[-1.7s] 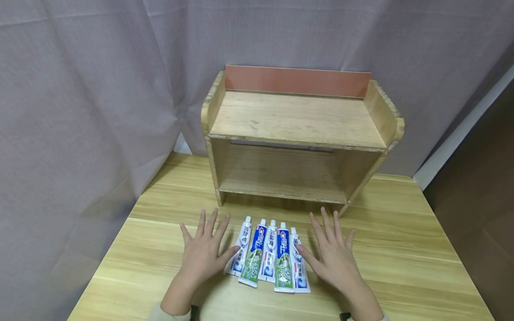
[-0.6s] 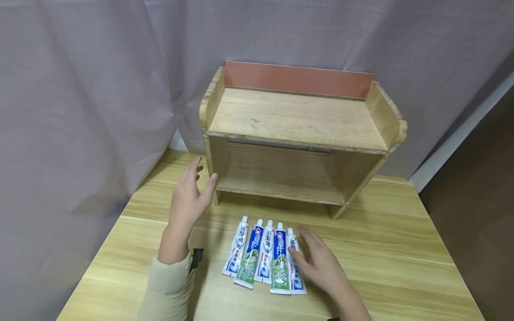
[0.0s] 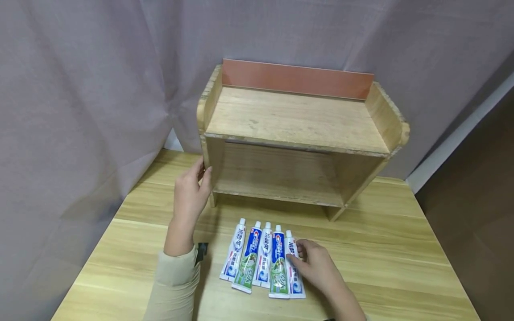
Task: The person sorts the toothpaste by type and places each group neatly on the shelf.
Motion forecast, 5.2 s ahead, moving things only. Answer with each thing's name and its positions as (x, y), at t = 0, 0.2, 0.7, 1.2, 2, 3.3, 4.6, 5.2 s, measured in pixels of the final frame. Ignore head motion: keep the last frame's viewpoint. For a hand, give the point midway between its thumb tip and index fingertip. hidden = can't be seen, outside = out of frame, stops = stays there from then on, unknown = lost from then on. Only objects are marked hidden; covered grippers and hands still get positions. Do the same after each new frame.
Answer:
white toothpaste tube with blue lettering: (295, 265) (294, 264) (295, 265) (296, 264) (298, 260) (303, 246) (303, 238) (305, 235)
right hand: (300, 249) (299, 252) (301, 256) (300, 257) (303, 251) (309, 238) (311, 234) (313, 231)

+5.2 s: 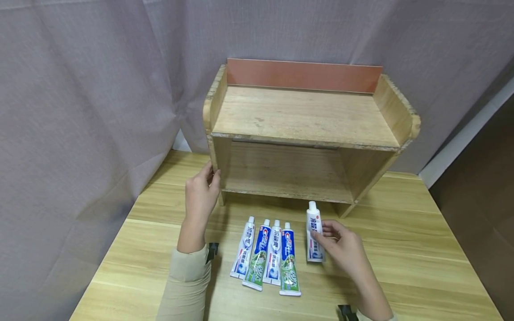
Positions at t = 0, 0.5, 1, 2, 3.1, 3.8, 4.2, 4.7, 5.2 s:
white toothpaste tube with blue lettering: (314, 233) (316, 231) (319, 227) (322, 221) (327, 215) (331, 207) (333, 205) (336, 201) (335, 197)
right hand: (322, 229) (324, 226) (328, 223) (331, 218) (337, 213) (342, 206) (344, 203) (345, 200) (344, 198)

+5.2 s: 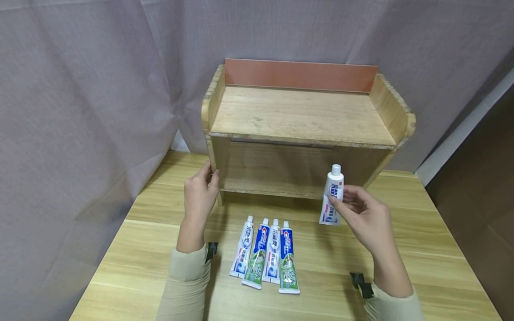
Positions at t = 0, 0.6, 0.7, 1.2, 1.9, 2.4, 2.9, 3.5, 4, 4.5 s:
white toothpaste tube with blue lettering: (333, 195) (335, 189) (336, 188) (339, 182) (343, 171) (345, 166) (348, 160) (353, 151) (361, 137) (363, 124)
right hand: (342, 196) (344, 189) (344, 188) (348, 182) (352, 172) (355, 167) (357, 161) (362, 152) (371, 139) (372, 124)

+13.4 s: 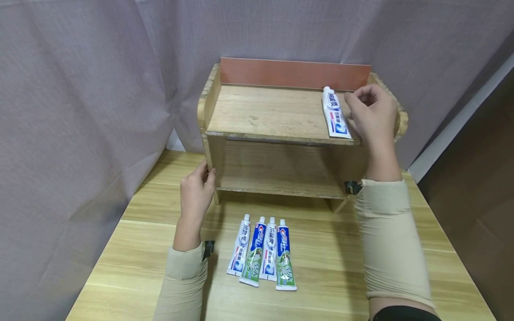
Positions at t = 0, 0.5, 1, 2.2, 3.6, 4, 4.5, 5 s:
right hand: (360, 97) (360, 96) (363, 98) (363, 114) (366, 122) (369, 127) (353, 159) (320, 189)

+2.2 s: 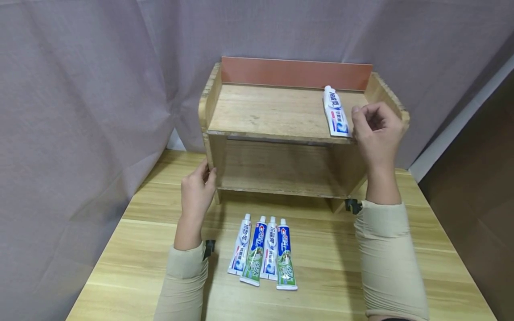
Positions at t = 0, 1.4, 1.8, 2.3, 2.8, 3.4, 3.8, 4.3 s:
right hand: (365, 113) (368, 122) (370, 126) (354, 158) (321, 188) (318, 200) (315, 206) (310, 213)

